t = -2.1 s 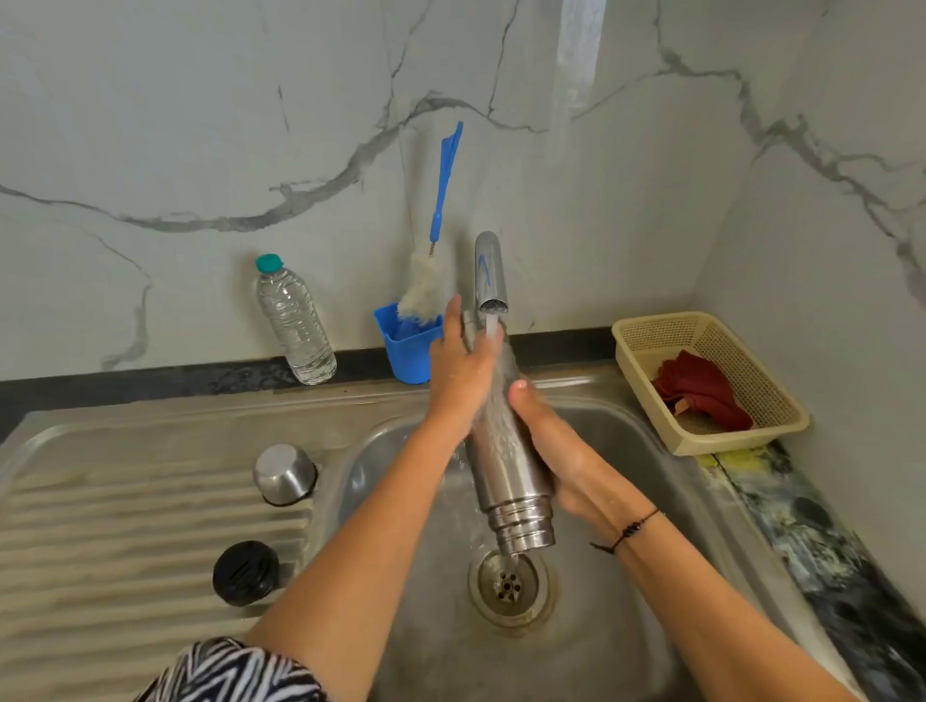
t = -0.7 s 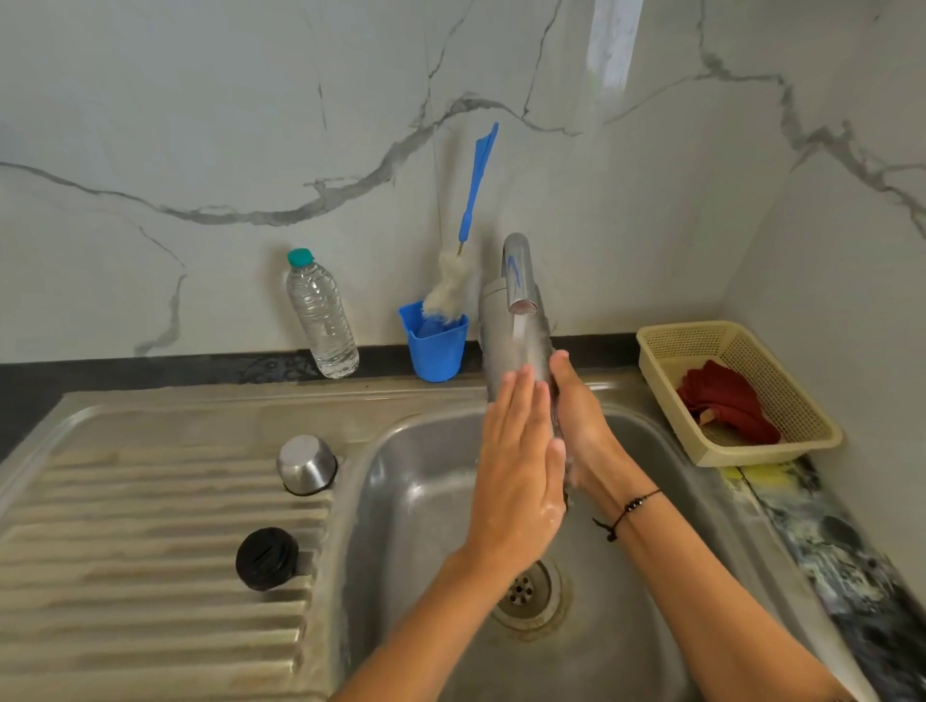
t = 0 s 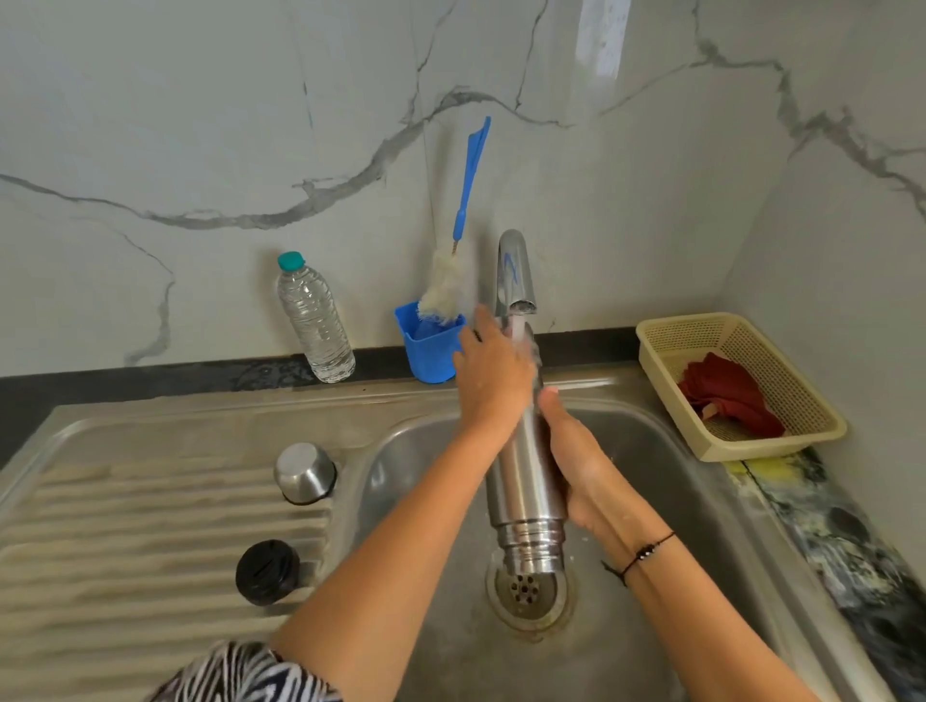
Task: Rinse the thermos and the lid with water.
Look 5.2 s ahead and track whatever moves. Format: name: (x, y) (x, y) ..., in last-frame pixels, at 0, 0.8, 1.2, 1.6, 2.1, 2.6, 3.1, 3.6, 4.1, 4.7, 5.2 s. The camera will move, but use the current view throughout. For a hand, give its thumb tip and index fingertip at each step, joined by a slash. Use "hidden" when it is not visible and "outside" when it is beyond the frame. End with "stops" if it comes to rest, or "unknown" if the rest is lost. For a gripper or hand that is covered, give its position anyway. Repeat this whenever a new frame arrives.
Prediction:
stainless steel thermos: (521, 441) (519, 435) (517, 430) (513, 415) (510, 430) (514, 406) (522, 440) (516, 409) (525, 418) (512, 444) (521, 411)
left hand: (516, 334)/(479, 305) (514, 305)/(488, 275) (524, 341)/(486, 305) (525, 369)/(491, 318) (498, 297)/(484, 314) (544, 435)/(526, 380) (513, 306)/(472, 299) (527, 371)/(497, 321) (534, 339)/(525, 312) (461, 298)/(481, 327) (546, 420)/(521, 360)
right hand: (542, 386)/(503, 417) (539, 378)/(493, 411) (538, 381)/(496, 393) (541, 367)/(495, 384) (537, 380)/(496, 401) (544, 363)/(502, 391) (548, 389)/(492, 427) (541, 371)/(495, 396) (555, 372)/(511, 385) (536, 393)/(491, 424) (546, 364)/(491, 392)

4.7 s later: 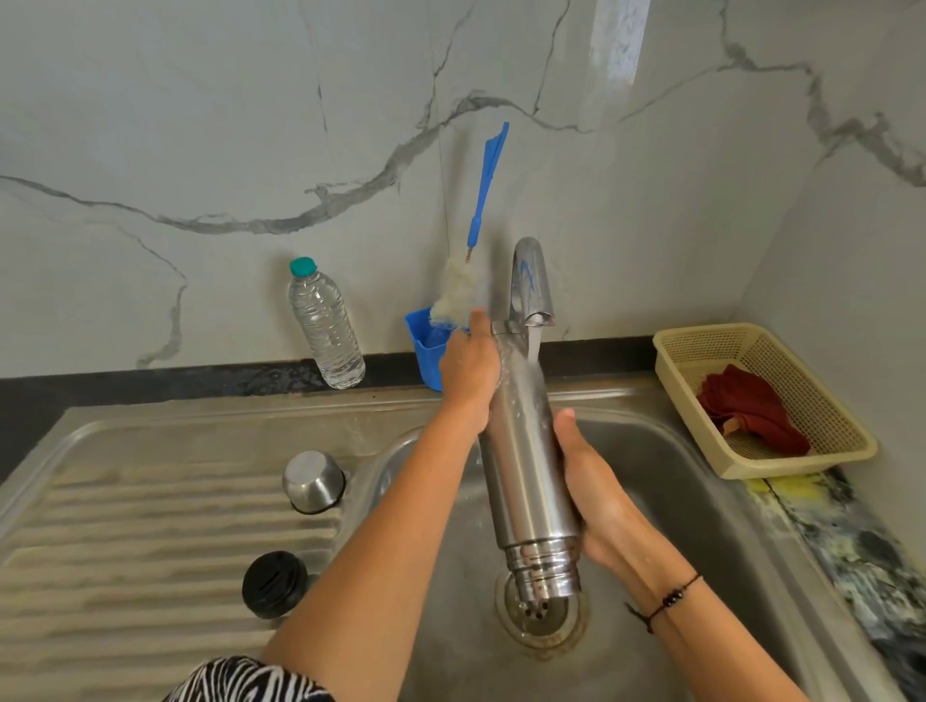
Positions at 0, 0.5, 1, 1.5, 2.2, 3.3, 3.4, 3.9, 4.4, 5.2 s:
stainless steel thermos: (527, 459) (537, 425) (556, 453) (529, 463) (538, 455) (530, 469) (530, 469) (546, 483) (565, 479) (550, 479)
left hand: (475, 306)/(495, 337) (565, 438)/(538, 373) (523, 313)/(497, 290) (518, 355)/(486, 321) (521, 339)/(484, 306) (511, 335)/(509, 351) (513, 327)/(505, 357) (489, 340)/(525, 373) (509, 338)/(544, 364) (513, 338)/(527, 354)
right hand: (552, 407)/(505, 437) (563, 377)/(505, 404) (568, 384)/(495, 434) (542, 404)/(504, 438) (555, 399)/(517, 434) (526, 437)/(536, 391) (523, 441)/(554, 389) (541, 450)/(570, 401) (565, 440)/(558, 408) (587, 386)/(533, 416)

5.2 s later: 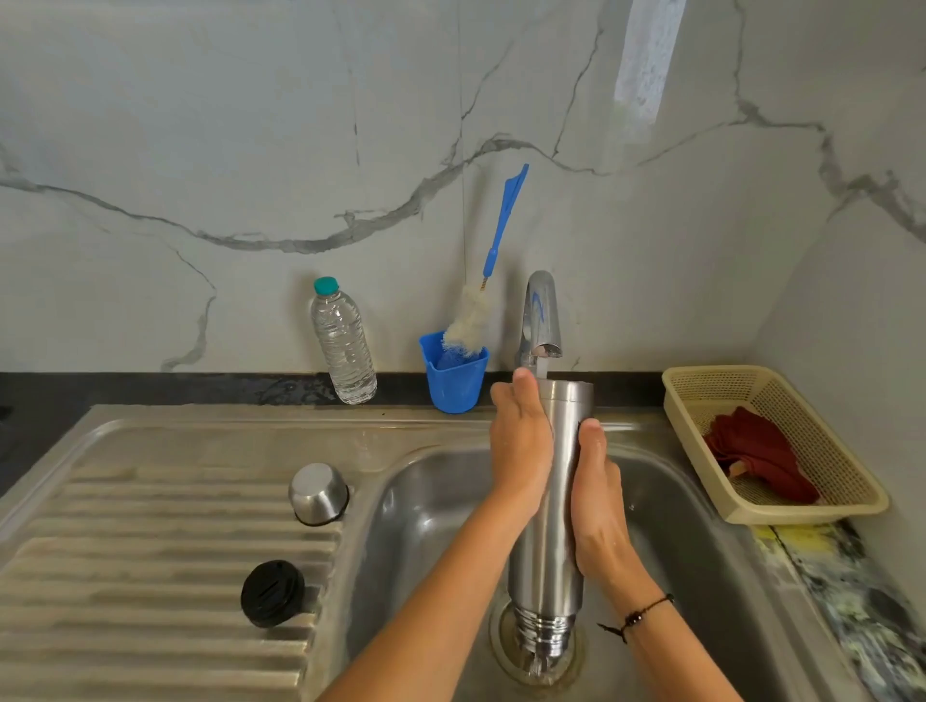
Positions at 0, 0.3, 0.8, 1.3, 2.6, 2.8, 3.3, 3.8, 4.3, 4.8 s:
stainless steel thermos: (550, 510) (551, 513) (554, 504) (557, 510) (558, 498) (559, 493) (578, 490) (579, 492) (576, 486) (567, 494)
left hand: (521, 367)/(534, 383) (514, 373)/(541, 392) (515, 372)/(530, 383) (513, 364)/(540, 383) (537, 402)/(543, 409) (532, 381)/(543, 396) (551, 427)/(557, 384) (559, 418)/(572, 371) (562, 415)/(581, 357) (551, 406)/(540, 378)
right hand: (591, 419)/(537, 445) (591, 414)/(531, 437) (597, 395)/(544, 421) (594, 391)/(534, 423) (571, 406)/(542, 451) (579, 401)/(554, 444) (603, 400)/(564, 445) (614, 400)/(573, 446) (606, 394)/(573, 447) (597, 387)/(546, 426)

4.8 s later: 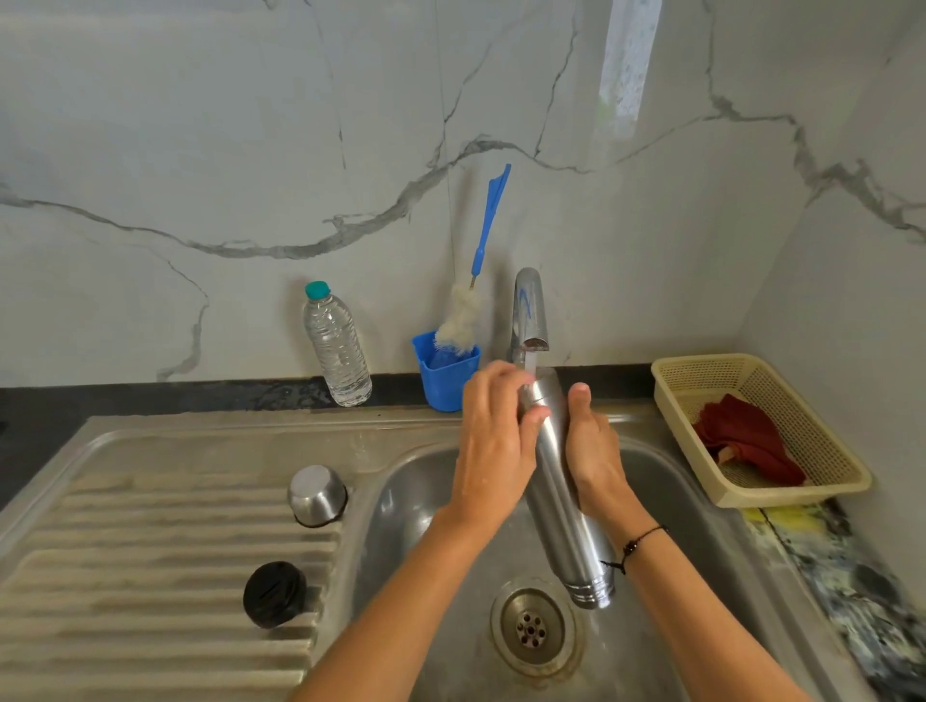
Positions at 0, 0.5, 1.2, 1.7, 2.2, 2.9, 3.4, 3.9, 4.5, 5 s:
stainless steel thermos: (560, 485) (557, 403) (587, 354) (586, 354) (584, 354) (573, 362) (579, 357) (580, 352) (588, 355) (588, 359)
left hand: (540, 399)/(528, 372) (523, 411)/(533, 422) (556, 454)/(518, 395) (535, 466)/(518, 406) (563, 460)/(521, 404) (547, 464)/(503, 386) (543, 460)/(512, 405) (559, 484)/(546, 436) (541, 459)/(505, 392) (553, 461)/(528, 410)
right hand: (585, 379)/(538, 419) (568, 346)/(550, 370) (584, 314)/(604, 326) (591, 313)/(612, 327) (583, 311)/(599, 317) (561, 345)/(571, 355) (569, 340)/(576, 343) (573, 332)/(569, 343) (566, 349)/(577, 352) (585, 345)/(584, 356)

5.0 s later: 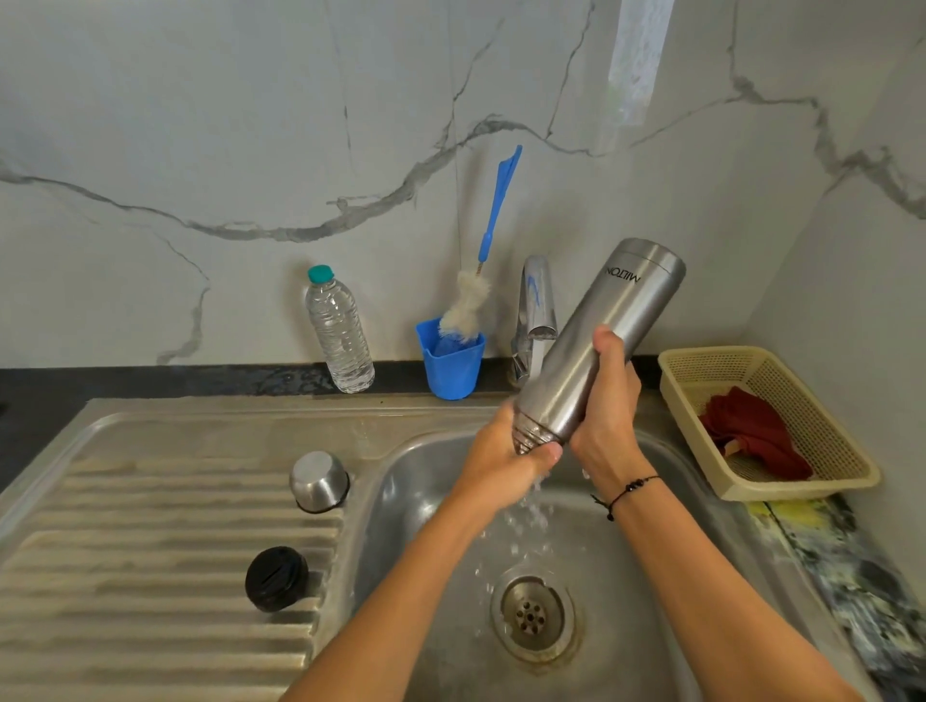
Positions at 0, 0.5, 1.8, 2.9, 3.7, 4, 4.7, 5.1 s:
stainless steel thermos: (596, 349) (581, 342) (522, 457) (392, 589) outside outside outside outside
black thermos lid: (276, 578) (276, 578) (276, 578) (276, 578) (276, 578) (276, 578) (268, 592) (298, 552)
left hand: (559, 451)/(533, 399) (557, 461)/(532, 408) (524, 554)/(517, 492) (377, 606)/(356, 561) outside outside outside (293, 597)/(263, 553)
right hand: (594, 334)/(592, 346) (569, 329)/(574, 326) (496, 449)/(524, 417) (389, 662)/(389, 525) outside outside (251, 669)/(232, 612) (313, 571)/(299, 557)

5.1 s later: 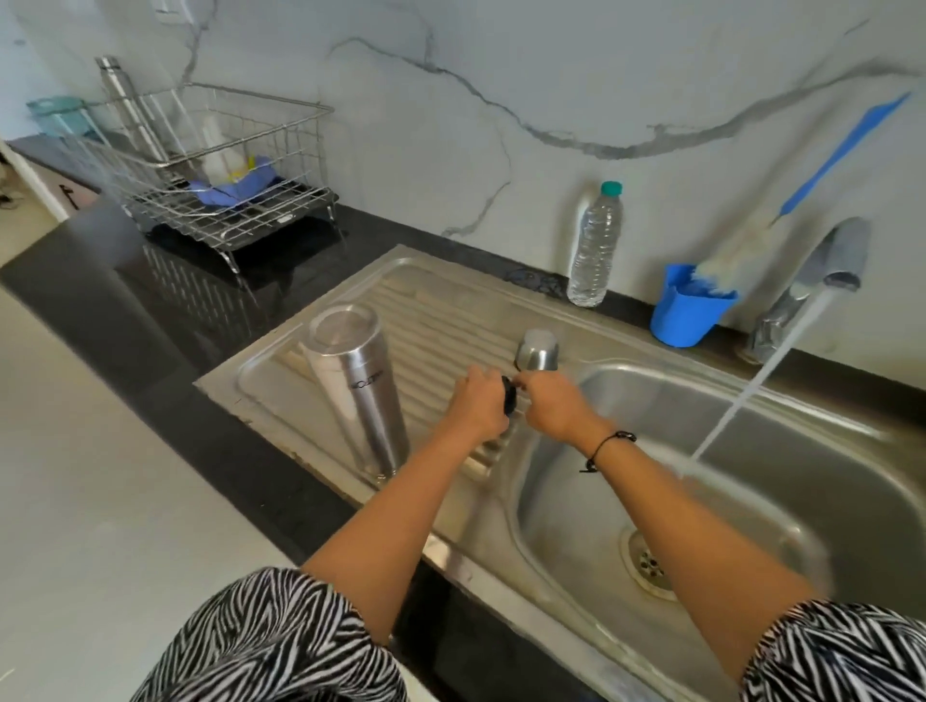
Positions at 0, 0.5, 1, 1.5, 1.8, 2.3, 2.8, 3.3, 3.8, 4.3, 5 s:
black thermos lid: (508, 394) (627, 392) (733, 396) (709, 394) (741, 400) (731, 375) (744, 382) (739, 379) (733, 371) (736, 373) (735, 401)
left hand: (505, 413)/(494, 376) (629, 380)/(634, 385) (717, 371)/(759, 397) (691, 367)/(725, 391) (724, 370)/(755, 391) (714, 355)/(747, 368) (742, 335)/(758, 376) (752, 348)/(753, 357) (752, 344)/(752, 352) (737, 333)/(752, 357) (728, 406)/(728, 379)
right hand: (528, 401)/(518, 390) (662, 404)/(638, 364) (761, 377)/(755, 376) (726, 380)/(722, 379) (793, 378)/(763, 386) (773, 368)/(749, 363) (764, 364)/(753, 366) (773, 361)/(742, 377) (766, 355)/(747, 367) (764, 345)/(756, 364) (752, 382)/(757, 380)

